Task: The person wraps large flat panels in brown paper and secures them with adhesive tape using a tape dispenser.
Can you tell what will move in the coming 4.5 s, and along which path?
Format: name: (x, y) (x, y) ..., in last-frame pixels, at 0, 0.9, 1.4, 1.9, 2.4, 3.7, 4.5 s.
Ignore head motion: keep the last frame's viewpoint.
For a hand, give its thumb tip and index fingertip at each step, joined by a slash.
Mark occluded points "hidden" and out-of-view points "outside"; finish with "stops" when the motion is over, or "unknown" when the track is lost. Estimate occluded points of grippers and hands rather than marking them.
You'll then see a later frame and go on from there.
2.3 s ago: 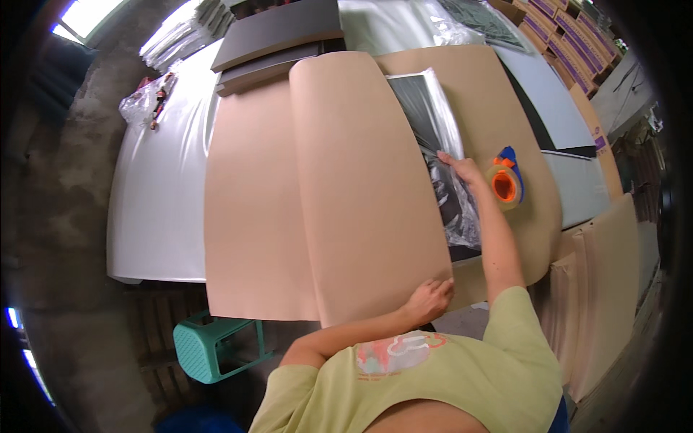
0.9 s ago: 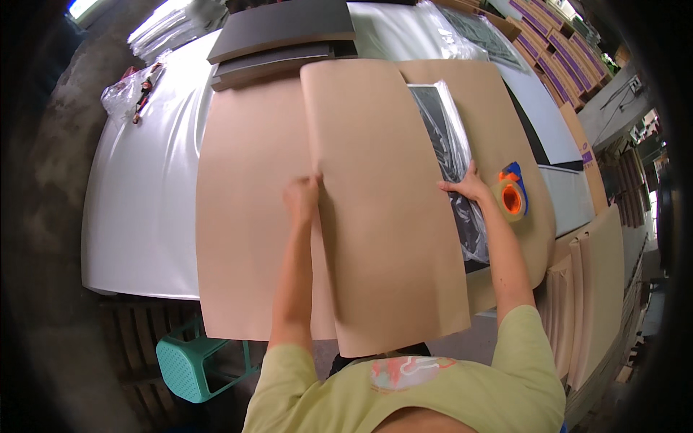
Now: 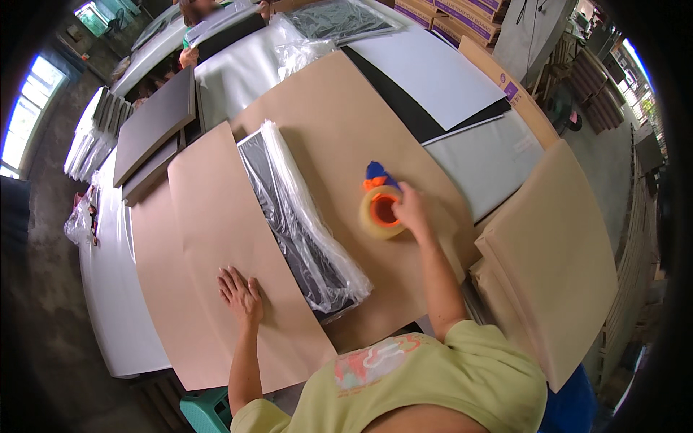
blue and orange tape dispenser: (381, 204) (464, 151) (464, 151) (464, 151) (464, 151) (261, 157) (203, 219)
brown wrapping paper sheet: (249, 244) (251, 256) (242, 269) (238, 281) (259, 264) (234, 263) (228, 248)
left hand: (250, 281)/(228, 270) (253, 280)/(230, 268) (263, 282)/(255, 262) (231, 276)/(222, 260) (226, 282)/(230, 270) (243, 277)/(241, 261) (153, 215)/(156, 201)
right hand: (396, 204)/(403, 181) (356, 204)/(370, 198) (241, 301)/(249, 298) (247, 308)/(257, 301) (369, 179)/(360, 155) (270, 167)/(311, 140) (196, 237)/(202, 221)

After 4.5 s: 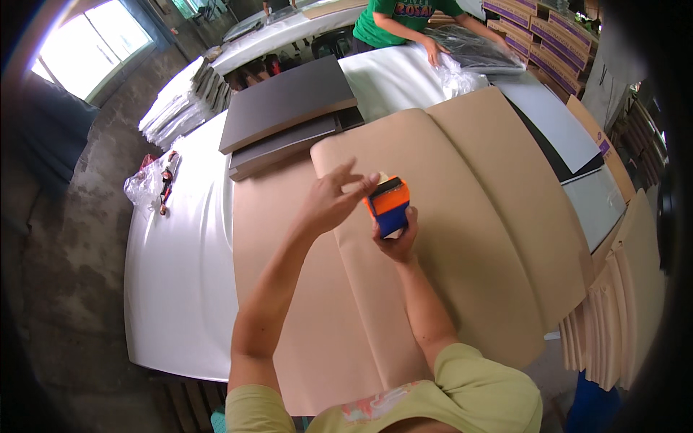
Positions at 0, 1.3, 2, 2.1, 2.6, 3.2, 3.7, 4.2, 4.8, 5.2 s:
blue and orange tape dispenser: (390, 207) (390, 252) (393, 261) (397, 263) (427, 367) (518, 351) (547, 213) (549, 226) stops
brown wrapping paper sheet: (428, 244) (422, 226) (424, 235) (428, 242) (431, 252) (427, 255) (439, 275) (440, 280) (446, 283) (448, 284)
left hand: (370, 177)/(355, 164) (376, 195)/(366, 183) (383, 226)/(395, 214) (383, 223)/(396, 214) (393, 220)/(387, 194) (411, 264)/(400, 233) (436, 354)/(433, 318) (439, 353)/(446, 325) (395, 362)/(420, 340) (391, 357)/(410, 346)
right hand: (375, 226)/(406, 206) (376, 248)/(387, 235) (375, 253)/(384, 231) (375, 253)/(382, 231) (424, 361)/(435, 345) (523, 326)/(514, 326) (563, 208)/(563, 204) (483, 389)/(479, 387) (434, 358)/(445, 343) (444, 363)/(450, 348)

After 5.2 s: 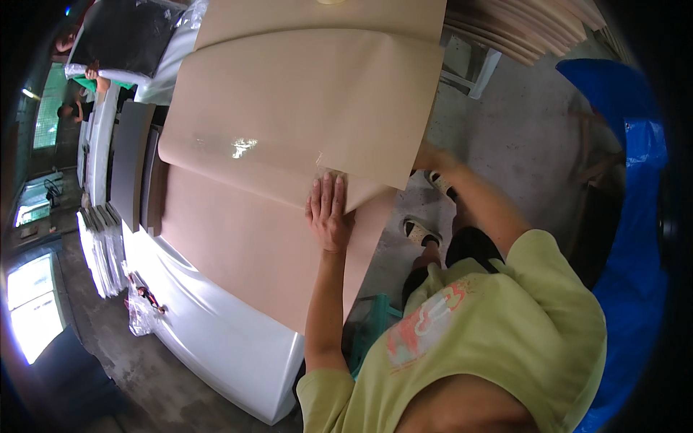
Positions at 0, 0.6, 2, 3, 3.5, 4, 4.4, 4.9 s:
brown wrapping paper sheet: (303, 108) (290, 98) (296, 121) (293, 121) (304, 132) (292, 130) (286, 120) (285, 108)
left hand: (344, 203)/(337, 178) (328, 220)/(305, 210) (355, 212)/(333, 227) (319, 201)/(312, 237) (370, 224)/(354, 228) (361, 170)/(331, 149) (371, 137)/(324, 127) (373, 135)/(336, 116)
right hand: (387, 158)/(378, 143) (399, 51)/(361, 34) (384, 51)/(371, 37) (390, 65)/(379, 40) (404, 54)/(384, 44) (381, 117)/(332, 120) (384, 95)/(334, 93) (393, 57)/(361, 62)

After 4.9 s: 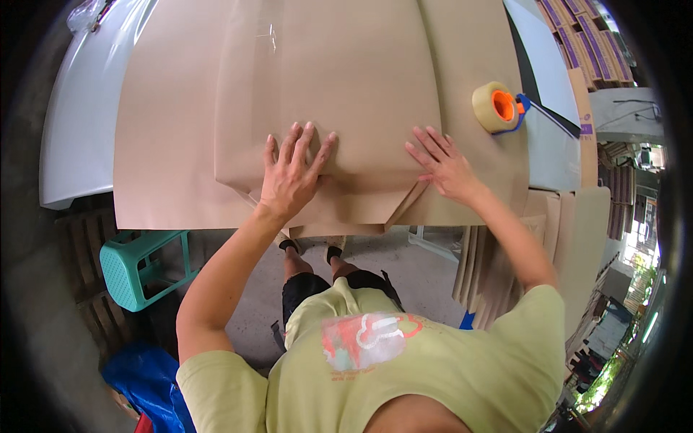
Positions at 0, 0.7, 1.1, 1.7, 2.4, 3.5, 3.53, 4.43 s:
blue and orange tape dispenser: (499, 107) (499, 107) (499, 107) (499, 107) (499, 107) (499, 107) (499, 107) (416, 74)
brown wrapping paper sheet: (330, 76) (341, 78) (333, 62) (338, 60) (322, 42) (299, 63) (301, 63) (304, 67)
left hand: (324, 178)/(332, 137) (322, 171)/(329, 129) (239, 180)/(253, 139) (260, 149)/(256, 152) (307, 144)/(280, 127) (314, 131)/(279, 114) (313, 130)/(277, 112) (279, 100)/(244, 102)
right hand: (420, 176)/(405, 146) (400, 173)/(383, 156) (403, 165)/(388, 154) (399, 150)/(404, 147) (379, 139)/(415, 116) (353, 185)/(356, 125) (354, 185)/(358, 126) (448, 81)/(426, 23)

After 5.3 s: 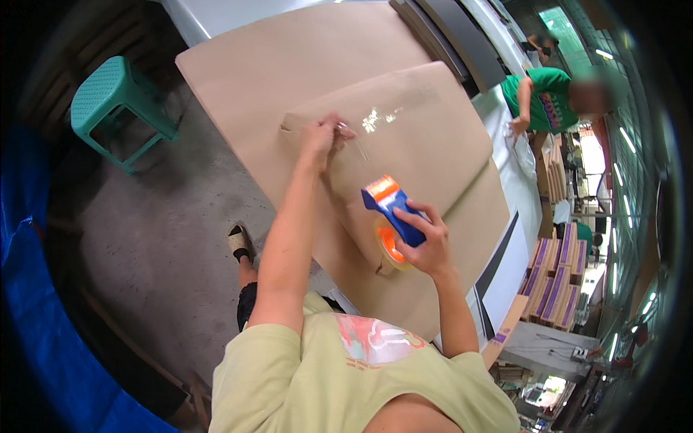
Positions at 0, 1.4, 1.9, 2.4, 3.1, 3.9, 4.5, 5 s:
blue and orange tape dispenser: (394, 220) (426, 265) (459, 284) stops
brown wrapping paper sheet: (390, 152) (387, 169) (388, 162) (399, 156) (361, 117) (366, 97) (358, 114) (359, 114)
left hand: (337, 113)/(346, 122) (338, 145)/(345, 127) (342, 148)/(342, 122) (331, 98)/(317, 92) (348, 74)/(340, 66) (289, 96)/(277, 83) (349, 26)/(351, 36) (263, 50)/(276, 50)
right hand: (399, 235)/(397, 210) (425, 263)/(420, 249) (469, 265)/(458, 265) (459, 274)/(467, 271) (305, 217)/(304, 222) (425, 97)/(432, 106) (415, 156)/(417, 177) (414, 222)/(414, 217)

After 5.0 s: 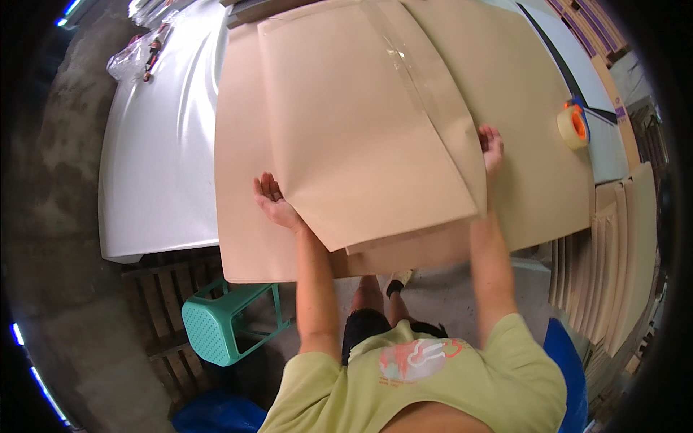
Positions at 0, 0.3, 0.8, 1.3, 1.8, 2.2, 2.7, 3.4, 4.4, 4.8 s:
brown wrapping paper sheet: (368, 124) (368, 129) (358, 117) (367, 112) (362, 125) (354, 133) (349, 108) (361, 101) (354, 98) (358, 93)
left hand: (252, 197)/(255, 178) (290, 194)/(257, 161) (317, 201)/(292, 183) (297, 154)/(255, 168) (362, 217)/(317, 207) (296, 101)/(270, 76) (329, 189)/(322, 145) (378, 177)/(378, 127) (299, 188)/(303, 150) (364, 160)/(374, 123)
right hand: (499, 130)/(491, 122) (479, 151)/(482, 112) (434, 195)/(443, 158) (479, 119)/(494, 119) (459, 222)/(471, 183) (356, 115)/(353, 77) (387, 173)/(371, 130) (452, 161)/(431, 123) (399, 163)/(376, 132) (449, 151)/(430, 119)

